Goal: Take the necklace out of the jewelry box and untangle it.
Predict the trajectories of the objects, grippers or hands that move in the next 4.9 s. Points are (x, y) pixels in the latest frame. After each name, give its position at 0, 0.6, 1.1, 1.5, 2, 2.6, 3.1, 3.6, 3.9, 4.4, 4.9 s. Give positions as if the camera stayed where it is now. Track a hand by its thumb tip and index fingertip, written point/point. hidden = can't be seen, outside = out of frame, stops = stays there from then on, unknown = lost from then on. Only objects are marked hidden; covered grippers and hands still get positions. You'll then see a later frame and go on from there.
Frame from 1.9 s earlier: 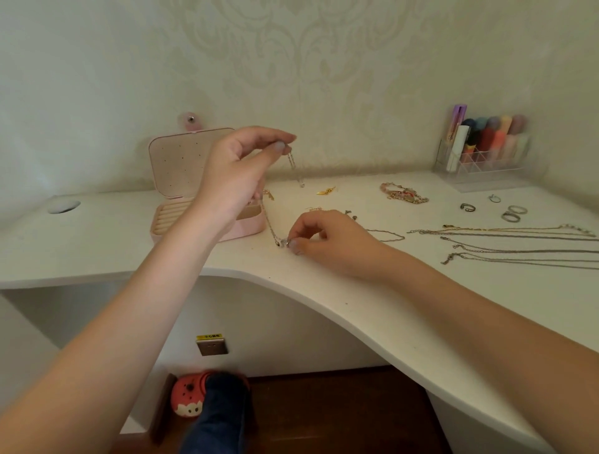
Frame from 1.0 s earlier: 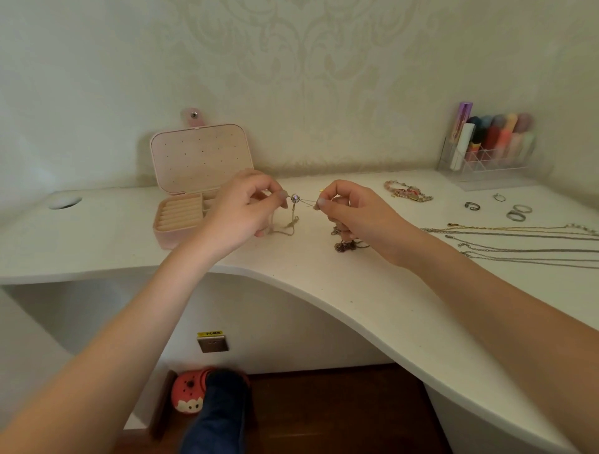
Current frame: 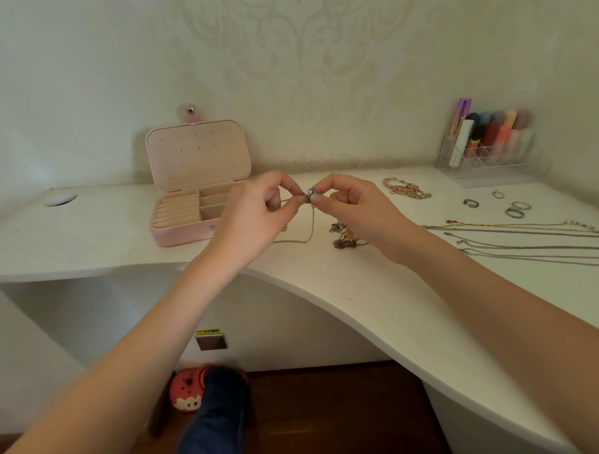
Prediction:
left hand: (302, 195)/(299, 198) (300, 196)/(304, 199) (297, 194)/(303, 199) (305, 188)/(306, 193) (310, 192)/(309, 198) (312, 192)/(309, 199) (309, 208)/(308, 222) (296, 195)/(298, 208) (292, 188)/(297, 201) (295, 188)/(293, 199) (306, 195)/(307, 203)
right hand: (309, 194)/(309, 199) (315, 193)/(312, 202) (315, 194)/(312, 202) (316, 193)/(311, 203) (317, 197)/(314, 210) (315, 204)/(312, 215) (318, 205)/(317, 212) (316, 201)/(310, 214) (308, 207)/(306, 212) (313, 192)/(314, 208) (308, 209)/(314, 216)

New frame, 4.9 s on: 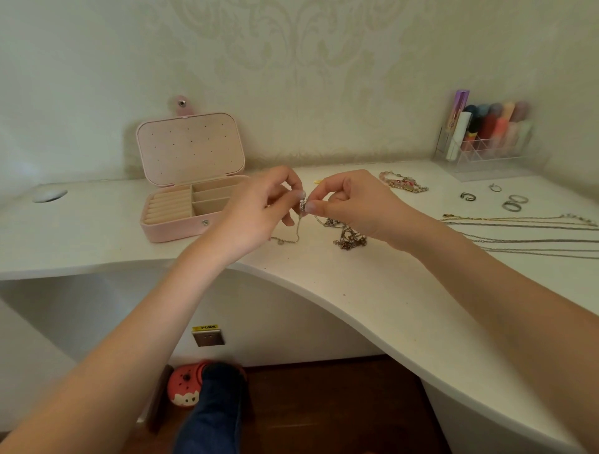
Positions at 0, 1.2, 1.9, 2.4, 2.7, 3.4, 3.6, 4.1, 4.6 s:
thin pale gold chain necklace: (298, 223) (297, 231) (299, 215) (293, 215) (288, 215) (286, 214) (288, 215) (292, 210) (323, 190)
left hand: (300, 189)/(301, 198) (283, 178)/(284, 192) (300, 203)/(279, 196) (296, 196)/(277, 190) (291, 197)/(275, 191) (290, 197)/(269, 195) (294, 198)/(267, 197) (303, 190)/(278, 195) (278, 194)/(268, 200)
right hand: (302, 203)/(308, 211) (304, 220)/(306, 223) (316, 189)/(322, 217) (309, 209)/(313, 218) (299, 210)/(305, 213) (317, 208)/(310, 212) (307, 195)/(296, 206) (307, 199)/(312, 204) (396, 139)/(400, 142)

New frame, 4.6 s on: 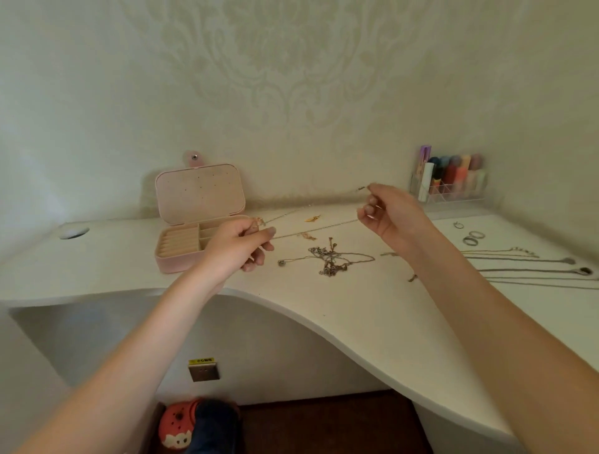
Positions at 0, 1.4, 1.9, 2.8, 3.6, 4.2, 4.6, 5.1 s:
thin pale gold chain necklace: (314, 227) (517, 286) (538, 294) stops
tangled bunch of necklaces: (330, 260) (330, 260) (330, 260) (316, 248) (316, 249) (312, 254) (307, 263) (303, 264)
left hand: (272, 231)/(264, 236) (514, 331)/(493, 286) (395, 277)/(404, 265) (307, 229)/(311, 242) (308, 234)/(308, 236) (306, 246)/(304, 229) (283, 216)/(292, 224) (302, 231)/(303, 245)
right hand: (367, 187)/(370, 190) outside (487, 268)/(448, 254) (319, 246)/(317, 247) (325, 227)/(318, 227) (331, 210)/(337, 237) (326, 218)/(323, 232) (298, 229)/(309, 231)

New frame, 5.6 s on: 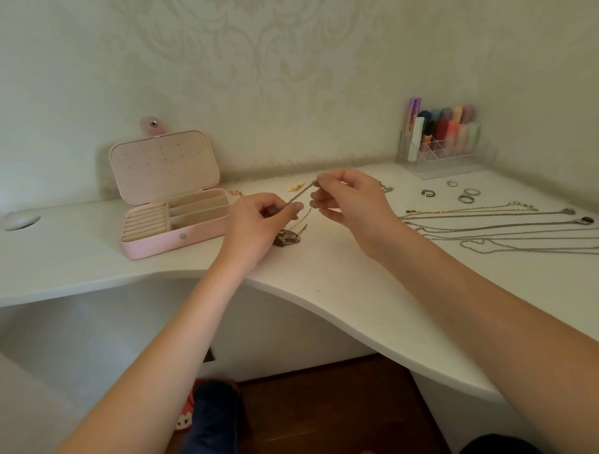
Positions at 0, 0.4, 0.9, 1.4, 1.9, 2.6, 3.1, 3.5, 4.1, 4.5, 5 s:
tangled bunch of necklaces: (287, 235) (270, 238) (270, 237) (277, 238) (281, 234) (285, 234) (289, 234) (302, 235) (280, 235) stops
left hand: (301, 201)/(297, 216) (254, 179)/(272, 190) (242, 180)/(260, 193) (298, 200)/(296, 210) (289, 195)/(292, 203) (294, 199)/(293, 200) (296, 204)/(295, 204) (296, 205)/(298, 213) (297, 200)/(296, 203) (279, 194)/(277, 199) (288, 197)/(285, 200)
right hand: (318, 175)/(315, 183) (319, 195)/(315, 199) (312, 188)/(303, 199) (316, 176)/(315, 192) (310, 183)/(302, 191) (313, 201)/(309, 192) (302, 205)/(302, 208) (310, 201)/(308, 202) (308, 189)/(305, 193) (303, 192)/(300, 204) (305, 187)/(298, 199)

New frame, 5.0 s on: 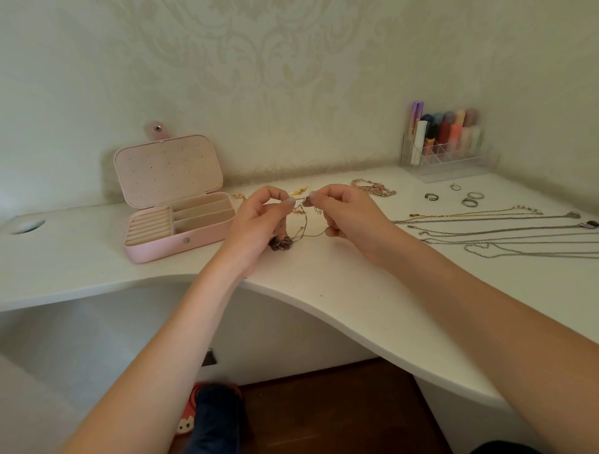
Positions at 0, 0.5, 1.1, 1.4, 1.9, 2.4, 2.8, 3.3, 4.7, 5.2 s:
silver necklace with small round pendant: hidden hidden hidden hidden hidden hidden (297, 196) (322, 193) (406, 191) (331, 221)
tangled bunch of necklaces: (284, 240) (273, 229) (288, 211) (282, 217) (287, 238) (274, 219) (288, 227) (299, 236) (289, 235) (265, 237)
left hand: (291, 200)/(288, 204) (260, 192)/(259, 191) (279, 186)/(289, 204) (278, 183)/(290, 223) (268, 227)/(285, 225) (275, 215)/(280, 185) (280, 224)/(287, 191) (234, 239)/(271, 231) (288, 211)/(296, 213) (333, 189)/(346, 181)
right hand: (309, 191)/(302, 202) (351, 153)/(348, 163) (376, 153)/(375, 164) (365, 156)/(361, 167) (358, 165)/(357, 175) (272, 229)/(292, 229) (309, 202)/(307, 206) (367, 153)/(361, 153) (406, 122)/(401, 124) (339, 168)/(340, 168)

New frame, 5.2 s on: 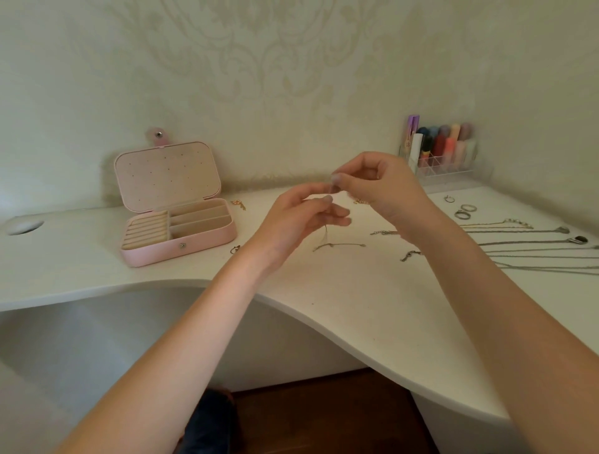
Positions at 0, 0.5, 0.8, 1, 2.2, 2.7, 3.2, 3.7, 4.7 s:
silver necklace with small round pendant: (327, 229) (338, 186) (340, 202) (363, 210) (527, 285) (534, 279) (530, 287) stops
tangled bunch of necklaces: (238, 249) (238, 249) (238, 249) (238, 249) (238, 249) (238, 249) (238, 249) (275, 229) (267, 221)
left hand: (328, 199)/(340, 192) (302, 215)/(311, 215) (297, 232)/(301, 232) (313, 239)/(316, 242) (472, 281)/(490, 284) (521, 312)/(514, 279) (347, 238)/(356, 217) (267, 226)/(265, 231) (239, 196)/(243, 198)
right hand: (334, 178)/(335, 179) (377, 150)/(384, 145) (393, 162)/(401, 149) (425, 175)/(430, 162) outside outside (455, 237)/(427, 216) (279, 225)/(269, 226) (299, 205)/(293, 195)

